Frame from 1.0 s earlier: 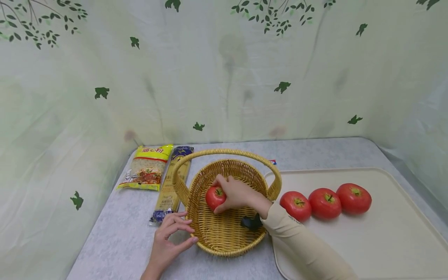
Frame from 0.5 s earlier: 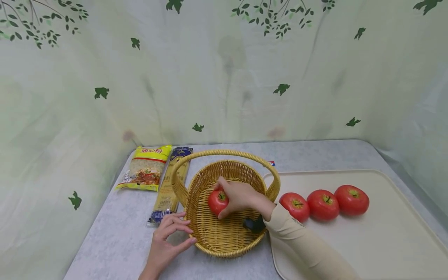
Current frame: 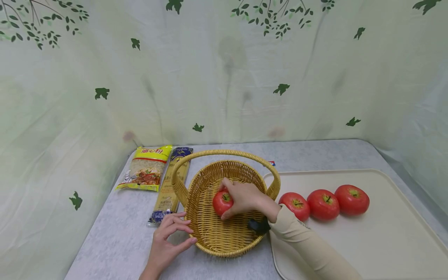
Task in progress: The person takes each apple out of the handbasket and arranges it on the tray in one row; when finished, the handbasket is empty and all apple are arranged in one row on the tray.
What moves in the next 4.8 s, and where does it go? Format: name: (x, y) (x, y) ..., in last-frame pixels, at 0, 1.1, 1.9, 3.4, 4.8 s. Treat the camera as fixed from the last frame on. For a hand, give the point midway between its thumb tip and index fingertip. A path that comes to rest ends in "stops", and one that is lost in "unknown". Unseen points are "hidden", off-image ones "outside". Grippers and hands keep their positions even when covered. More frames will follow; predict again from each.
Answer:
red apple: (224, 203) (232, 201) (277, 210) (388, 186) (384, 194)
right hand: (215, 204) (220, 201) (268, 206) (385, 182) (381, 189)

